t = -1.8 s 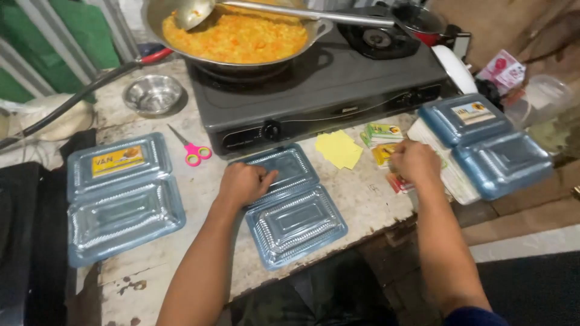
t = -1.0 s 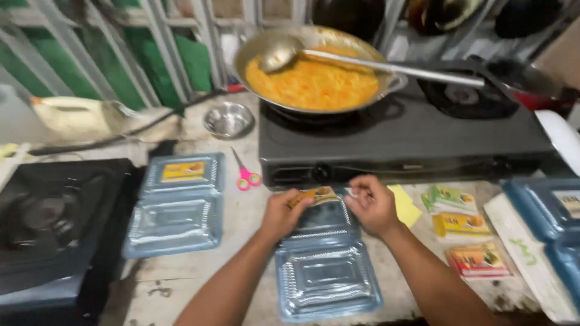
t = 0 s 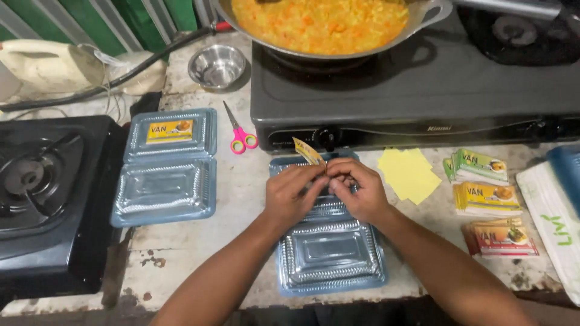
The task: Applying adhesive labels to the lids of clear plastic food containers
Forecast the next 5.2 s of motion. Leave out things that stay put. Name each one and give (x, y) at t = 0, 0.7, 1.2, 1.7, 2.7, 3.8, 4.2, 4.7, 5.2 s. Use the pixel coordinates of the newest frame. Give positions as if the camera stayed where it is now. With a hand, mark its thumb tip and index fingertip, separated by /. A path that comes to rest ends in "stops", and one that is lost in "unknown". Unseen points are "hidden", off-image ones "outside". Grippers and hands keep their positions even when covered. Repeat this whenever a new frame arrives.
yellow VAN sticker label: (309, 153) (321, 147) (317, 150) (310, 159) stops
left hand: (329, 178)/(326, 169) (327, 179)/(332, 175) (327, 178)/(333, 178) (323, 184)/(326, 185) (328, 182)/(332, 180) (326, 178)/(328, 175) stops

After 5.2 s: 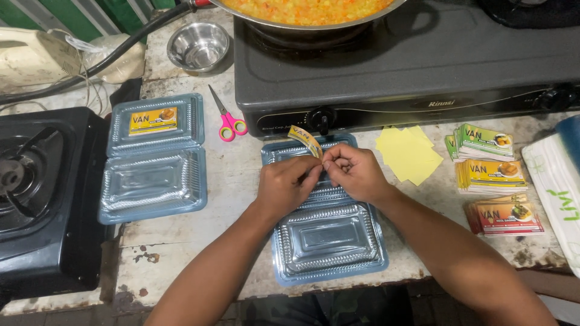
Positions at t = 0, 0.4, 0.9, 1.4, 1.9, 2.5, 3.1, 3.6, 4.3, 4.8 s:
yellow VAN sticker label: (306, 140) (308, 140) (307, 142) (307, 142) (317, 155) (370, 153) (324, 164) (320, 172) (323, 165) (323, 146)
pale yellow backing paper: hidden hidden hidden hidden (348, 148) (383, 156) (347, 162) (421, 146) (409, 149) (409, 149)
left hand: (319, 167)/(321, 164) (318, 167)/(320, 167) (315, 167)/(318, 170) (314, 168)/(313, 174) (296, 163)/(295, 165) (334, 191)/(329, 173) (329, 180)/(325, 176) (318, 174)/(310, 178) (322, 176)/(313, 182) (302, 163)/(295, 160)
right hand: (326, 165)/(323, 162) (323, 165)/(323, 164) (319, 168)/(322, 167) (319, 171)/(321, 170) (369, 139)/(372, 138) (389, 156)/(377, 155) (356, 154)/(351, 149) (444, 119)/(448, 137) (339, 168)/(343, 168) (347, 148)/(349, 151)

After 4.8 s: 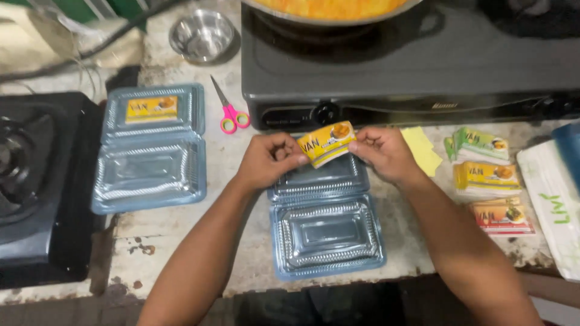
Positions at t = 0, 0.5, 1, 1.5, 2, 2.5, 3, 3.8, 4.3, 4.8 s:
yellow VAN sticker label: (326, 143) (322, 148) (318, 159) stops
left hand: (305, 160)/(298, 156) (306, 162)/(298, 160) (302, 167)/(293, 171) (301, 172)/(293, 173) (300, 171)/(293, 173) (301, 171)/(294, 174) (303, 173)/(294, 172) (304, 178)/(281, 165) (305, 165)/(276, 159) (307, 176)/(278, 159)
right hand: (350, 147)/(352, 150) (344, 154)/(346, 157) (338, 173)/(350, 177) (339, 175)/(354, 178) (337, 177)/(353, 179) (337, 177)/(353, 180) (335, 179)/(352, 180) (329, 178)/(350, 151) (345, 164)/(363, 142) (336, 158)/(356, 145)

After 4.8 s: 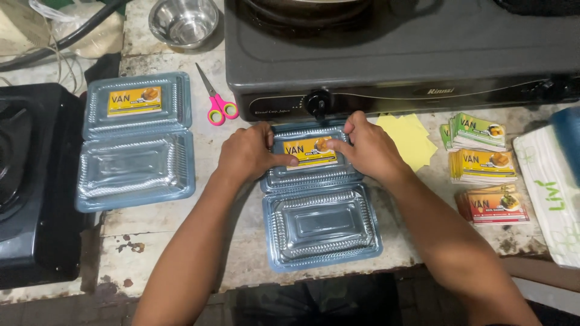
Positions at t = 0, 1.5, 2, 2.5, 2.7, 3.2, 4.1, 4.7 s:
yellow VAN sticker label: (310, 152) (308, 155) (307, 158) (324, 157) (325, 161) (322, 169) stops
left hand: (298, 166)/(268, 150) (287, 141)/(265, 149) (304, 142)/(272, 144) (291, 175)/(263, 158) (289, 177)/(267, 151) (291, 185)/(265, 141) (293, 188)/(273, 141) (295, 190)/(272, 141)
right hand: (328, 147)/(349, 134) (323, 134)/(344, 143) (322, 141)/(344, 143) (323, 160)/(344, 143) (338, 151)/(344, 138) (341, 147)/(346, 128) (343, 156)/(347, 131) (344, 153)/(346, 131)

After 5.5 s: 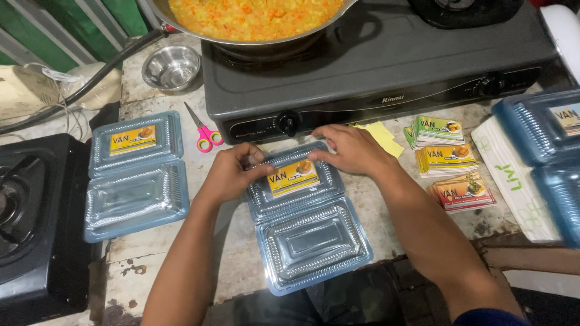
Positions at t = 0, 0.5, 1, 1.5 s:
clear plastic clamshell container: (303, 211) (298, 209) (290, 212) (301, 226)
left hand: (275, 174)/(263, 162) (260, 148)/(260, 158) (280, 220)/(271, 224) (285, 248)/(281, 253)
right hand: (311, 156)/(314, 136) (342, 125)/(308, 153) (352, 129)/(304, 160) (320, 141)/(302, 163)

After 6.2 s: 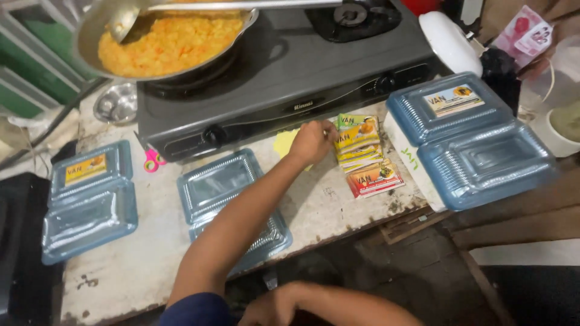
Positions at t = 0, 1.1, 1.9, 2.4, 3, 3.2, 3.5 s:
yellow VAN sticker label: (353, 136) (213, 156) (194, 165) (191, 156) (197, 158) stops
left hand: (330, 133)/(336, 140) (197, 175)/(191, 165) (202, 176)/(199, 170) (198, 174)/(200, 166) (205, 177)/(202, 171) (202, 178)/(201, 177) (204, 180)/(204, 180)
right hand: outside (226, 156)/(229, 148) (216, 163)/(210, 162) (222, 171)/(219, 170) (223, 171)/(222, 167) (221, 176)/(220, 173) (224, 178)/(223, 174)

